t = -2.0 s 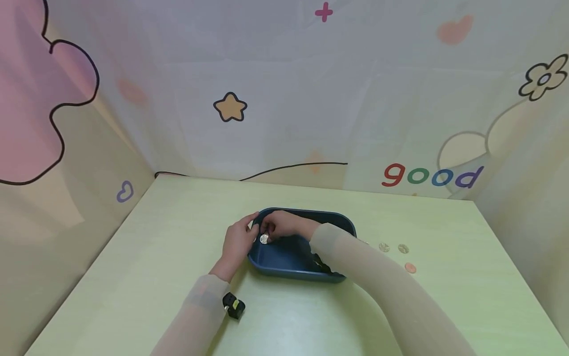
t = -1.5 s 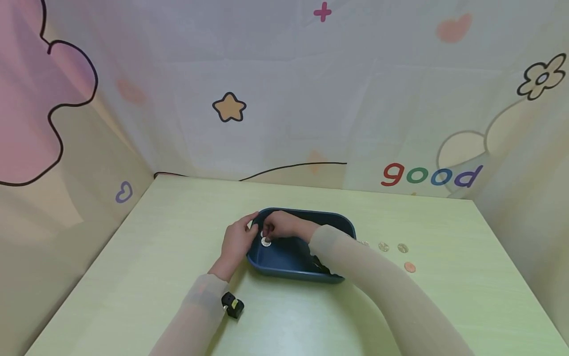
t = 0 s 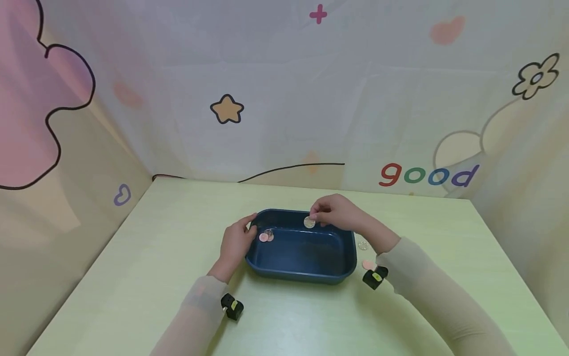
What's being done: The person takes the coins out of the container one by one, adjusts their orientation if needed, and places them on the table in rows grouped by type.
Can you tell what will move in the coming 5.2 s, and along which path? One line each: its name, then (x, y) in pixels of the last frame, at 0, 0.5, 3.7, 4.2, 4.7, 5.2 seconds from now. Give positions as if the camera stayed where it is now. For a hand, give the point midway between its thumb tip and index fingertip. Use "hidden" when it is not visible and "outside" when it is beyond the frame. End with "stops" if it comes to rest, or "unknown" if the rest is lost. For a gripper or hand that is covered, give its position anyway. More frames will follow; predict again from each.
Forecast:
silver coin: (309, 222) (365, 220) (422, 249) stops
right hand: (313, 216) (365, 216) (419, 236) (396, 208) (354, 198) (315, 208)

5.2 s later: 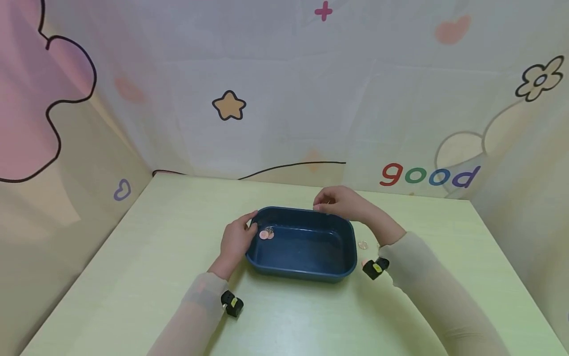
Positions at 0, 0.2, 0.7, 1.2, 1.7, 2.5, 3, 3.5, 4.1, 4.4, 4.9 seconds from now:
copper coin: (264, 234) (264, 234) (264, 234) (264, 234) (264, 234) (274, 224) (317, 217) (356, 226) (403, 239) (415, 244) (425, 253)
right hand: (316, 206) (302, 211) (281, 220) (270, 226) (268, 230) (279, 217) (319, 212) (355, 220) (400, 233) (412, 238) (421, 246)

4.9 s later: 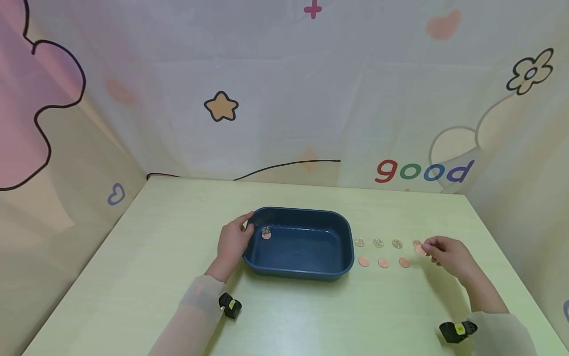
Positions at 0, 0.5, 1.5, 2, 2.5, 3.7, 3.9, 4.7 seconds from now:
copper coin: (421, 249) (424, 258) (426, 262) stops
right hand: (416, 242) (422, 248) (424, 253) unknown

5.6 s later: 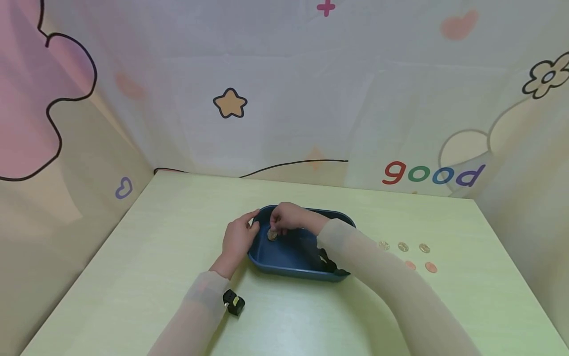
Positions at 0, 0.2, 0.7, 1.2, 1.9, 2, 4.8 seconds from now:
silver coin: (272, 233) (273, 226) (290, 211) (329, 223) (365, 240) (374, 240) hidden
right hand: (278, 225) (279, 219) (297, 207) (332, 219) (366, 235) (374, 236) unknown

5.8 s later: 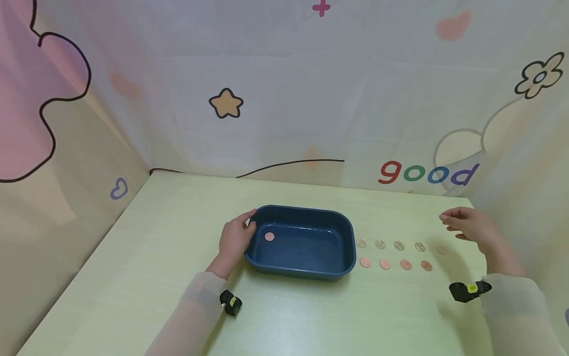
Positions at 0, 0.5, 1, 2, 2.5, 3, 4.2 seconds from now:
copper coin: (269, 236) (269, 236) (269, 236) (269, 236) (270, 235) (271, 239) (304, 226)

